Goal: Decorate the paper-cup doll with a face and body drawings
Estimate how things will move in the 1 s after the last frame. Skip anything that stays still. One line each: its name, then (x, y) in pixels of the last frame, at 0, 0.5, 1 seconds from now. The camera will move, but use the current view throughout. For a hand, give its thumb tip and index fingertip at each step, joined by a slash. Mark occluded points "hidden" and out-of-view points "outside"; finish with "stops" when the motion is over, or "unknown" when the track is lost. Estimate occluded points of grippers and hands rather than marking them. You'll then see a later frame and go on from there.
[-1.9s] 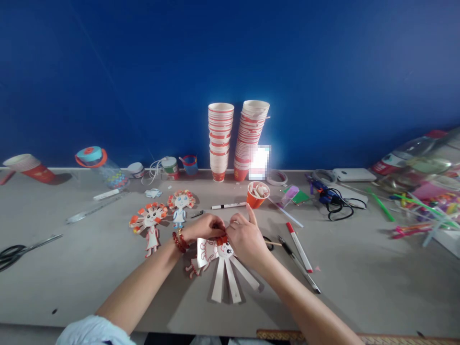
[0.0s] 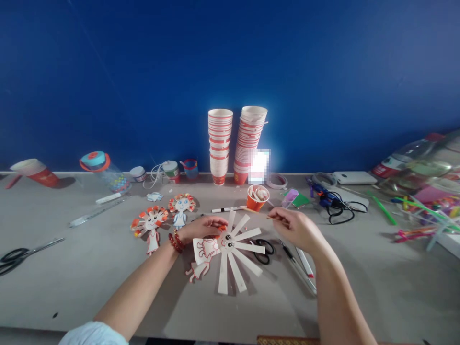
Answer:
thin wooden stick: (277, 219) (244, 206) (242, 209)
right hand: (275, 221)/(270, 221) (246, 219)/(249, 211) (247, 220)/(246, 220)

